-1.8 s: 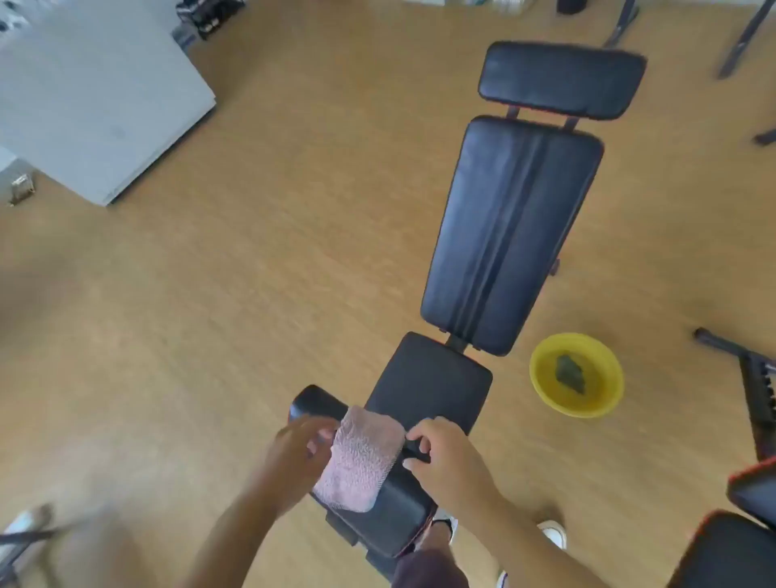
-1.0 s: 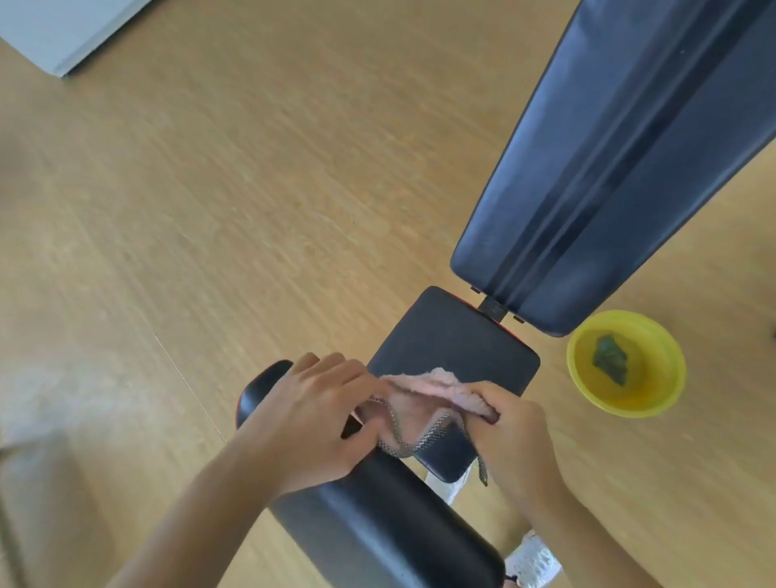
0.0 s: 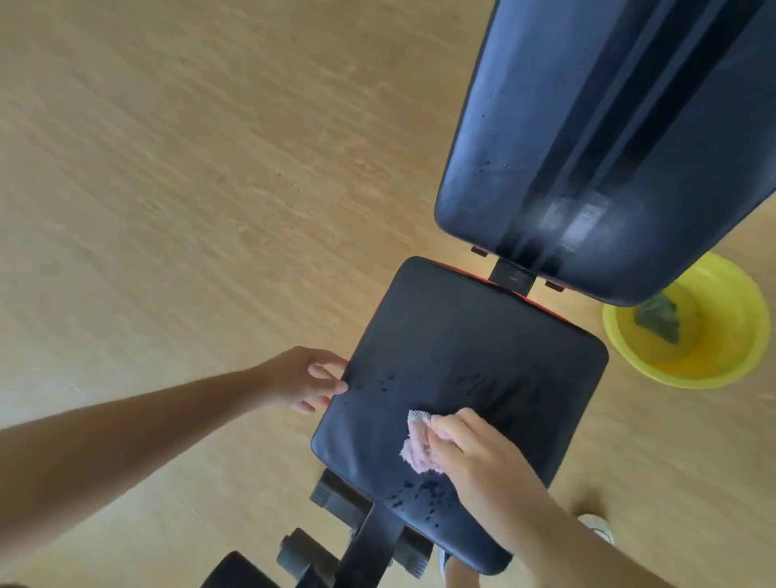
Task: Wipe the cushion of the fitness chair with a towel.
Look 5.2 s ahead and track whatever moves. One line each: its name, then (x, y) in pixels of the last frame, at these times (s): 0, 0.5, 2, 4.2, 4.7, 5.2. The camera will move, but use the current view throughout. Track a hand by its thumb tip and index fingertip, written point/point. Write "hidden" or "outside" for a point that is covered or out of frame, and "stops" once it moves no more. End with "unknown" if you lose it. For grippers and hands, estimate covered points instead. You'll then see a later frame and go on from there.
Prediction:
pink towel: (421, 444) (371, 372) (508, 339) (479, 326) (451, 349) (394, 345)
left hand: (346, 385)/(356, 366) (336, 400)/(343, 383) (340, 398)/(343, 385) stops
right hand: (456, 460)/(435, 444) (405, 380)/(384, 384) (521, 350)/(518, 352) (457, 387)/(448, 420) (474, 356)/(468, 370) (409, 378)/(404, 363)

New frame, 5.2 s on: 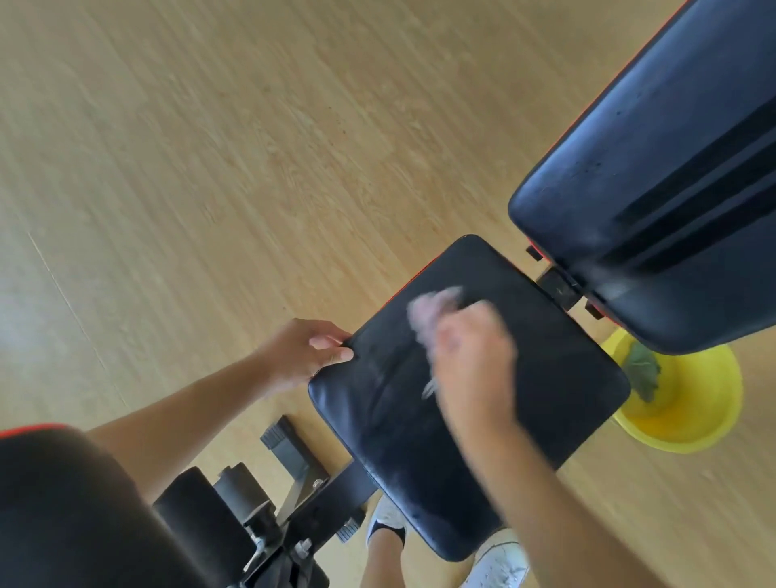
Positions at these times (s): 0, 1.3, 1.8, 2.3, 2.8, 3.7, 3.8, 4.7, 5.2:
pink towel: (432, 315) (562, 293) (563, 391) (538, 455) (404, 522) (412, 342) (507, 297) (389, 281) (421, 247)
left hand: (352, 349)/(356, 343) (352, 352)/(341, 357) (352, 354)/(342, 358) (352, 349)/(341, 353) (351, 346)/(341, 349) (350, 347)/(343, 354) (349, 348)/(344, 353) (327, 394)/(322, 377) (335, 385)/(328, 380)
right hand: (435, 352)/(437, 336) (570, 302)/(567, 310) (583, 397)/(581, 410) (539, 474)/(490, 483) (430, 516)/(425, 530) (427, 340)/(423, 340) (524, 295)/(526, 300) (419, 276)/(412, 290) (454, 256)/(437, 255)

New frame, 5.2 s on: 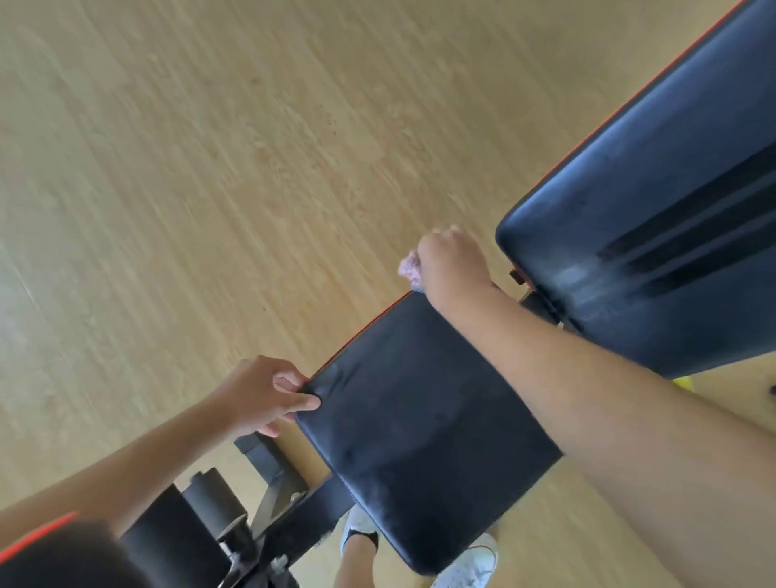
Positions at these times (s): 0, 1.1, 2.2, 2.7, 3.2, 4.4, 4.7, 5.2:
pink towel: (411, 269) (607, 394) (316, 483) (385, 465) (452, 475) (455, 436) (507, 351) (683, 466)
left hand: (318, 401)/(310, 395) (323, 401)/(312, 390) (312, 401)/(305, 395) (319, 400)/(311, 391) (321, 401)/(313, 390) (321, 402)/(311, 390) (317, 404)/(309, 394) (526, 373)/(540, 358)
right hand: (442, 278)/(426, 279) (612, 429)/(591, 415) (318, 480)/(307, 481) (448, 470)/(439, 478) (518, 460)/(509, 459) (475, 476)/(470, 497) (524, 402)/(521, 407) (681, 501)/(726, 546)

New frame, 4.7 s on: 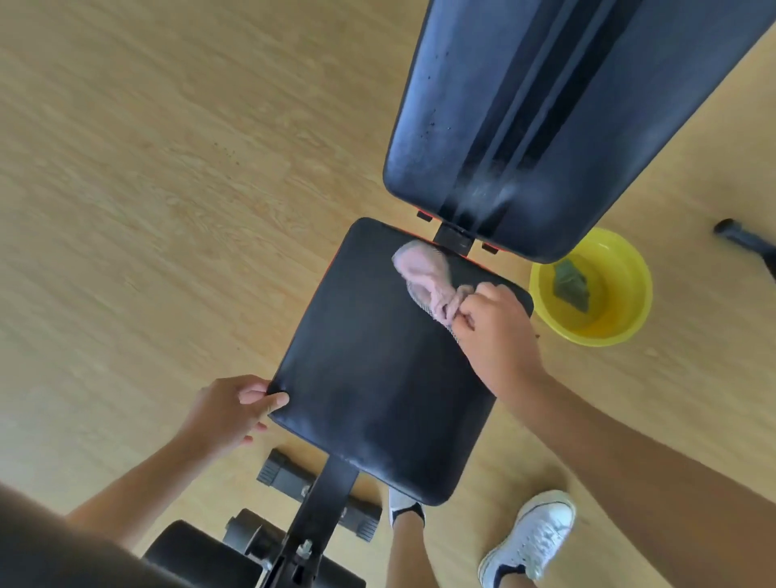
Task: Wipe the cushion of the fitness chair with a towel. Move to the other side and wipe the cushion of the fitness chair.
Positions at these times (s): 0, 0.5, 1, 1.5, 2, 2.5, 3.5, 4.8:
pink towel: (429, 280) (578, 303) outside outside outside outside outside outside
left hand: (286, 397)/(277, 393) (407, 279)/(418, 262) outside outside outside outside outside outside
right hand: (461, 318)/(459, 323) (594, 335)/(628, 351) outside outside outside outside outside outside

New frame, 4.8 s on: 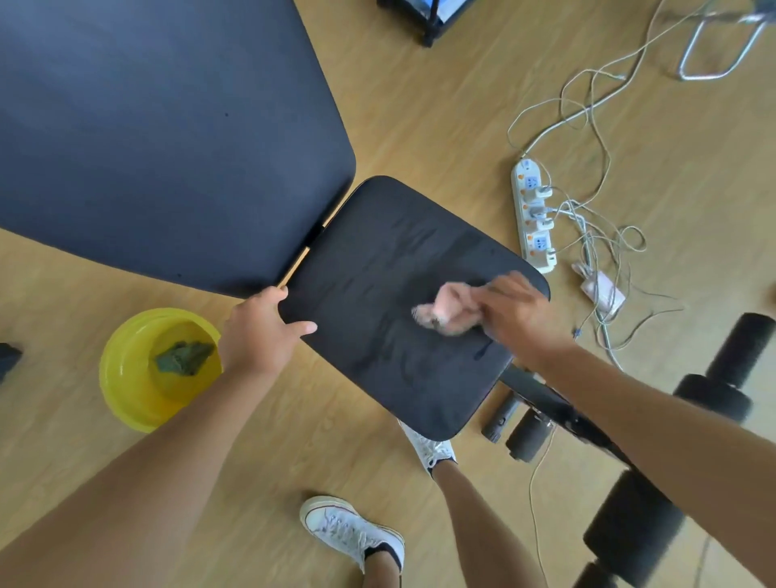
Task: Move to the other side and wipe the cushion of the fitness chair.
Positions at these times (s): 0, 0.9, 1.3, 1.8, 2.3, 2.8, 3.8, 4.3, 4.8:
pink towel: (449, 309) (396, 453) (417, 450) (396, 414) (336, 324) (359, 243) (450, 210) (510, 373) (463, 413)
right hand: (490, 302)/(476, 296) (430, 453)/(426, 456) (457, 421)/(452, 426) (423, 389)/(412, 390) (373, 311)/(364, 308) (402, 244)/(396, 240) (477, 222)/(470, 227) (504, 392)/(498, 389) (446, 423)/(451, 430)

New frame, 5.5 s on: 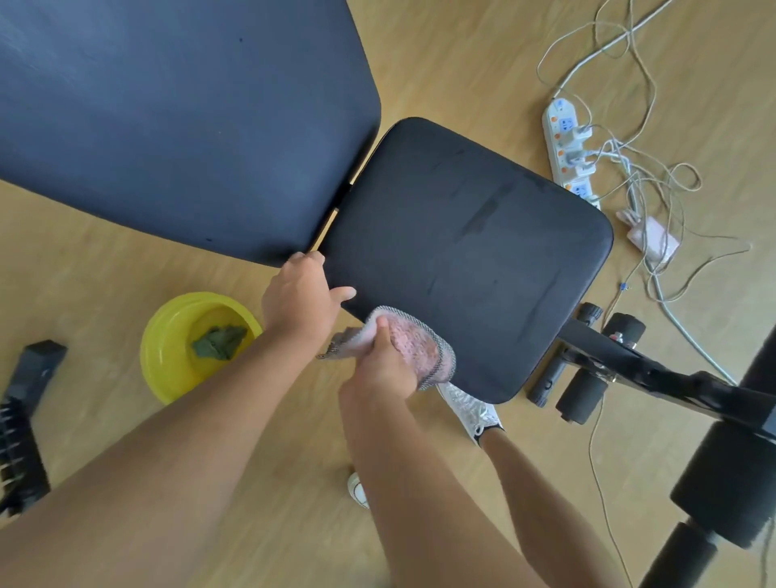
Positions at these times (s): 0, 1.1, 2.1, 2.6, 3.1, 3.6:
pink towel: (406, 343) (514, 244) (444, 199) (447, 213) (453, 246) (402, 270)
left hand: (347, 285)/(317, 257) (333, 269)/(316, 254) (331, 267)/(315, 254) (331, 266)/(315, 253) stops
right hand: (386, 317)/(376, 339) (521, 290)/(511, 283) (496, 203)/(485, 189) (489, 202)/(483, 205) (487, 226)/(478, 223) (438, 237)/(431, 252)

